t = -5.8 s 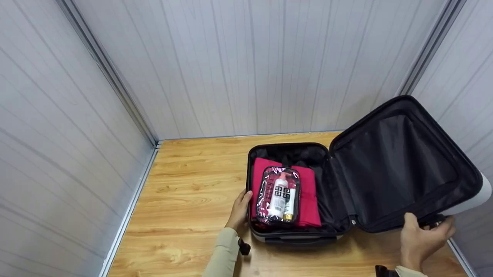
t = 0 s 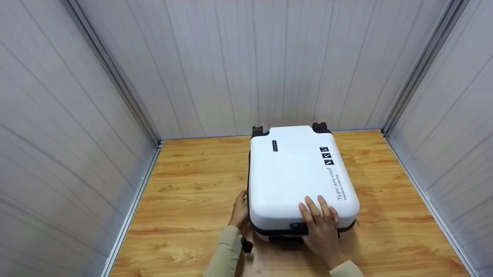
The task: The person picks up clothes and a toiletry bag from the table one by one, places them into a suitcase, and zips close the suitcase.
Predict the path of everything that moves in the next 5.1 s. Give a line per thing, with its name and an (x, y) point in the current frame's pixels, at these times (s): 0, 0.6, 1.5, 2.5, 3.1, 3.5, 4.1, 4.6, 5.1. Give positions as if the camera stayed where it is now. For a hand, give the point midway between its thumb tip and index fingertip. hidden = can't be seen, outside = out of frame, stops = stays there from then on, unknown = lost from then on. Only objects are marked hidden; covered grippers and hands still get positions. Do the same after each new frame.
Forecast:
left hand: (251, 191) (249, 189) (266, 179) (296, 203) (299, 203) (314, 204) stops
right hand: (300, 214) (298, 215) (309, 214) (353, 208) (353, 214) (354, 217) (354, 221) (355, 225) (352, 230)

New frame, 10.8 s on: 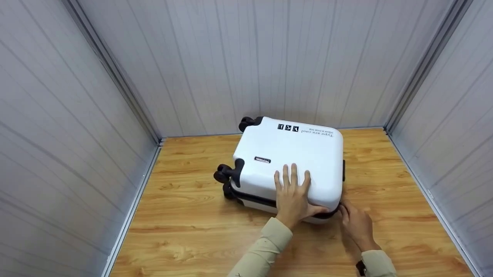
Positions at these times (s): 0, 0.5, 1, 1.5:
left hand: (316, 191) (304, 186) (260, 174) (254, 173)

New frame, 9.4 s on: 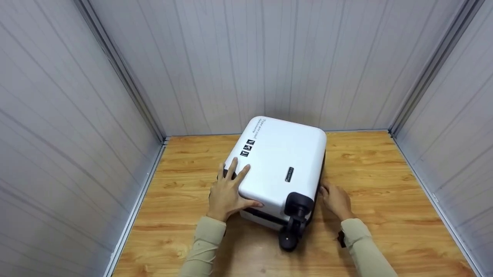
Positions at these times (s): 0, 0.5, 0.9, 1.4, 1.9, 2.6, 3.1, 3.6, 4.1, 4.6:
white hard-shell suitcase: (273, 174) (275, 173) (276, 174) (276, 173) (278, 173) (280, 173) stops
left hand: (252, 184) (255, 184) (257, 184) (258, 184) (261, 185) (265, 185) (266, 185) (268, 185) (275, 185) (273, 186)
right hand: (319, 189) (320, 185) (321, 186) (321, 189) (323, 191) (325, 199) (326, 208) (329, 213) (335, 206) (338, 199)

